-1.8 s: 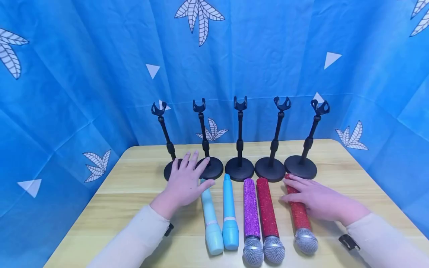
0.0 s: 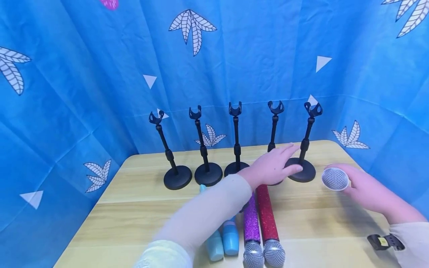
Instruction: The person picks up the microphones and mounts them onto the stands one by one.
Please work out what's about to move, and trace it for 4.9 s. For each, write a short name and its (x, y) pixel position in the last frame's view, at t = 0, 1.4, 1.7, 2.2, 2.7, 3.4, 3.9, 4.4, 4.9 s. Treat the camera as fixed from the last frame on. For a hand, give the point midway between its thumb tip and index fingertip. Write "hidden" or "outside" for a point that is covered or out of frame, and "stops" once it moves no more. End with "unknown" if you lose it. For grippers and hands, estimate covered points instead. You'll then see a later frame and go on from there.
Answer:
red glitter microphone: (334, 179) (347, 159) (337, 153) (319, 133) (303, 119) (295, 127) (294, 133) (294, 133) (294, 139)
black microphone stand: (305, 144) (305, 165) (296, 175) (282, 185) (282, 186) stops
left hand: (299, 157) (311, 162) (302, 174) (288, 185) (286, 186) stops
right hand: (329, 177) (336, 163) (325, 159) (306, 135) (289, 123) (276, 141) (275, 148) (275, 151) (275, 152)

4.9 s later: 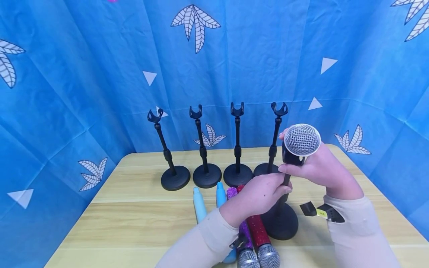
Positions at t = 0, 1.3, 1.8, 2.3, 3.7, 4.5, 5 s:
red glitter microphone: (300, 141) (295, 152) (293, 154) (292, 154) (291, 154) (291, 146) (291, 142)
black microphone stand: (284, 193) (284, 193) (284, 194) (284, 194) (283, 194) (282, 185) (282, 182)
left hand: (287, 192) (287, 192) (289, 187) (288, 186) (286, 188) (287, 180) (287, 177)
right hand: (279, 155) (281, 157) (281, 157) (278, 158) (277, 163) (286, 145) (290, 184)

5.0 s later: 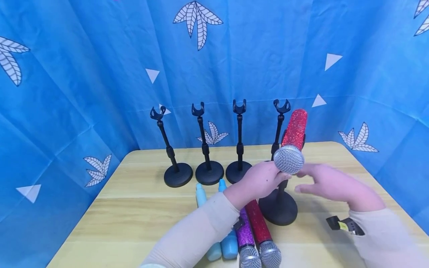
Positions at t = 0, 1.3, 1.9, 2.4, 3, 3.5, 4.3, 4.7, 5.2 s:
red glitter microphone: (294, 140) (293, 141) (289, 154) stops
black microphone stand: (284, 180) (283, 183) (282, 188) stops
left hand: (290, 176) (285, 183) (285, 181) (280, 181) (282, 184) (283, 180) stops
right hand: (292, 182) (275, 207) (275, 207) (275, 207) (275, 206) stops

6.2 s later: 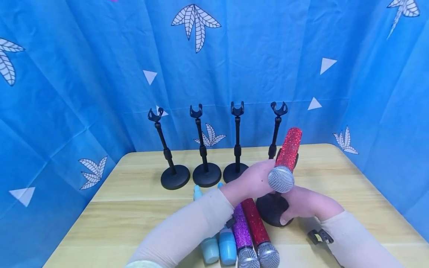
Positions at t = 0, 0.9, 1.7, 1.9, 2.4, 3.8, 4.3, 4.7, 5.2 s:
red glitter microphone: (286, 159) (286, 159) (286, 159) (286, 159) (286, 158) (310, 158) (323, 145) (319, 131) (314, 125)
black microphone stand: (279, 191) (279, 191) (279, 190) (279, 191) (279, 191) (300, 188) (312, 169) (310, 155) (305, 149)
left hand: (282, 179) (280, 184) (281, 184) (285, 182) (284, 185) (288, 222) (300, 207) (302, 192) unknown
right hand: (273, 204) (274, 204) (273, 203) (273, 203) (274, 203) (298, 222) (304, 203) (300, 185) (298, 173)

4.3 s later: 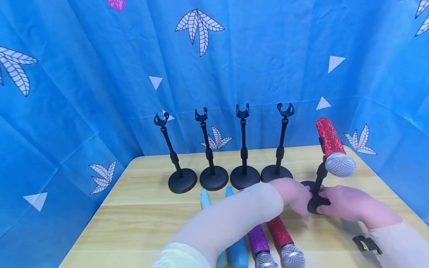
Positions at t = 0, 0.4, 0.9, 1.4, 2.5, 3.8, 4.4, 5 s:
red glitter microphone: (333, 146) (329, 132) (323, 125) stops
black microphone stand: (322, 172) (318, 156) (314, 149) (315, 150) (306, 156) stops
red glitter microphone: (279, 231) (279, 231) (279, 231) (279, 231) (279, 231) (315, 189) (320, 179) (317, 171)
black microphone stand: (280, 152) (280, 152) (280, 152) (280, 152) (280, 152) (280, 152) (279, 152) (279, 164)
left hand: (310, 211) (312, 195) unknown
right hand: (315, 208) (310, 188) (308, 176) (310, 176) (272, 202) (310, 180) (313, 178) (308, 176)

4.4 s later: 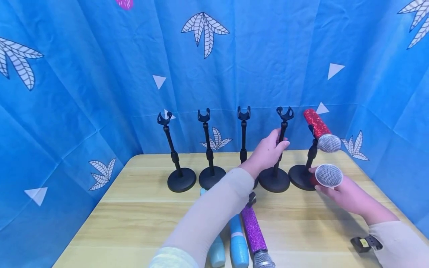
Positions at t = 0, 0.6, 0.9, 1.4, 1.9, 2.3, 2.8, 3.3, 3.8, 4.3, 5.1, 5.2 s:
red glitter microphone: (324, 176) (318, 170) (319, 151) (305, 123) (289, 109) (278, 116) (279, 122) (277, 127) (279, 135) (276, 139) (274, 143) (275, 144)
black microphone stand: (278, 154) (277, 166) (271, 177) (267, 185) stops
left hand: (285, 135) (282, 153) (277, 163) (272, 172) stops
right hand: (310, 180) (306, 178) (300, 157) (287, 129) (273, 117) (267, 127) (266, 132) (265, 135) (267, 136) (268, 139) (261, 144) (261, 144)

